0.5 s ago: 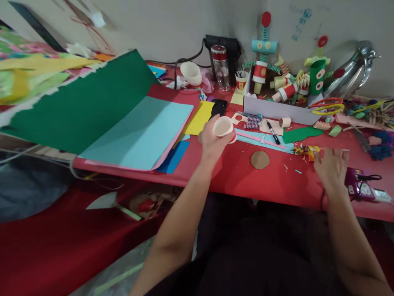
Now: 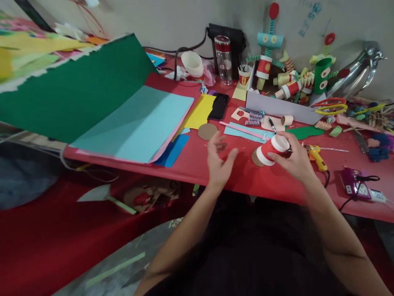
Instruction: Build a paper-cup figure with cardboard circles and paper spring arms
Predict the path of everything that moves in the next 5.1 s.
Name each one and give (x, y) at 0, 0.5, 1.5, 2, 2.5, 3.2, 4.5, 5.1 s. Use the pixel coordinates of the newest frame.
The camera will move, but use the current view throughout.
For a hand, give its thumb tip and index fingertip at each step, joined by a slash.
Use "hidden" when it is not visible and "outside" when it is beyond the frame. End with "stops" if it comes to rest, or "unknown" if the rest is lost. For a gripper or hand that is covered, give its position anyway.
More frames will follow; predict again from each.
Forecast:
red and white paper cup: (273, 150) (264, 151) (262, 152) (257, 152) (238, 142) (246, 149) (260, 155) (241, 149)
yellow hot glue gun: (316, 154) (316, 154) (316, 154) (316, 154) (316, 154) (313, 154) (323, 151) (287, 165)
left hand: (237, 150)/(222, 134) (220, 149)/(211, 142) (251, 167)/(246, 144) (261, 162)/(257, 137) (226, 129)/(229, 132) (251, 156)/(242, 133) (263, 164)/(255, 142) (244, 152)/(229, 138)
right hand: (267, 152)/(275, 134) (261, 155)/(260, 138) (256, 157)/(259, 141) (259, 153)/(257, 139) (250, 170)/(259, 141) (308, 159)/(317, 153) (305, 158)/(311, 165) (280, 170)/(285, 176)

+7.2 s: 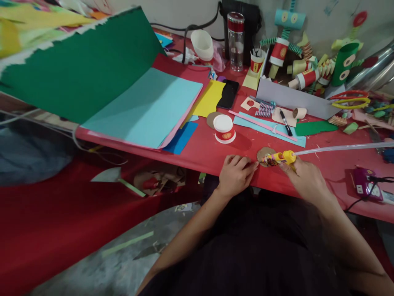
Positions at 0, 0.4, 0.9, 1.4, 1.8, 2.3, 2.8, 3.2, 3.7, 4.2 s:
yellow hot glue gun: (284, 158) (288, 161) (290, 162) (298, 160) (298, 160) (300, 153) (299, 154) (299, 152) (296, 146) (286, 143)
right hand: (280, 162)/(285, 165) (284, 164)/(290, 170) (286, 165)/(292, 173) (291, 164)/(296, 169) (294, 163)/(299, 167) (297, 157)/(300, 160) (297, 157)/(302, 160) (296, 156)/(302, 160) (293, 151)/(298, 154) (283, 147)/(288, 150)

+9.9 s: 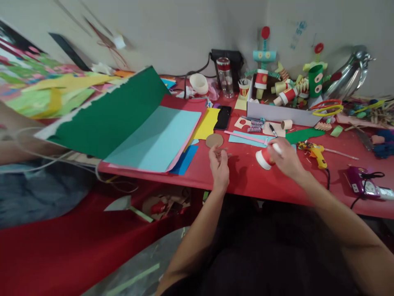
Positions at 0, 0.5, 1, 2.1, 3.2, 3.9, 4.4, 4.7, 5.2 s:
red and white paper cup: (268, 156) (260, 150) (259, 146) (258, 151) (260, 151) (260, 153) (259, 148) (260, 148) (258, 152)
left hand: (225, 151)/(221, 143) (269, 157)/(259, 141) (264, 152)/(256, 136) (263, 158)/(253, 139) (269, 159)/(261, 144) (267, 161)/(261, 145) (264, 158)/(255, 137) (263, 157)/(254, 135) (262, 152)/(259, 136)
right hand: (268, 147)/(265, 148) (266, 143)/(260, 147) (264, 152)/(266, 129) (262, 158)/(260, 137) (269, 149)/(258, 139) (260, 157)/(254, 143) (260, 154)/(258, 140) (259, 155)/(257, 142) (271, 147)/(264, 143)

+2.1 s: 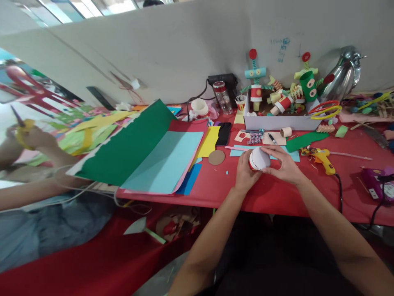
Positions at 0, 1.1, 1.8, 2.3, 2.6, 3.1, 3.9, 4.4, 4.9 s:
left hand: (265, 169)/(252, 150) (269, 170)/(261, 154) (268, 172)/(261, 156) (266, 169)/(253, 148) (264, 167)/(252, 147) (260, 164)/(258, 147) (272, 179)/(254, 142) (271, 176)/(256, 144) (255, 159)/(253, 150)
right hand: (261, 170)/(257, 149) (267, 160)/(255, 151) (259, 170)/(251, 156) (259, 166)/(255, 152) (259, 167)/(254, 154) (269, 158)/(261, 155) (259, 172)/(252, 155) (261, 174)/(254, 150) (262, 158)/(255, 155)

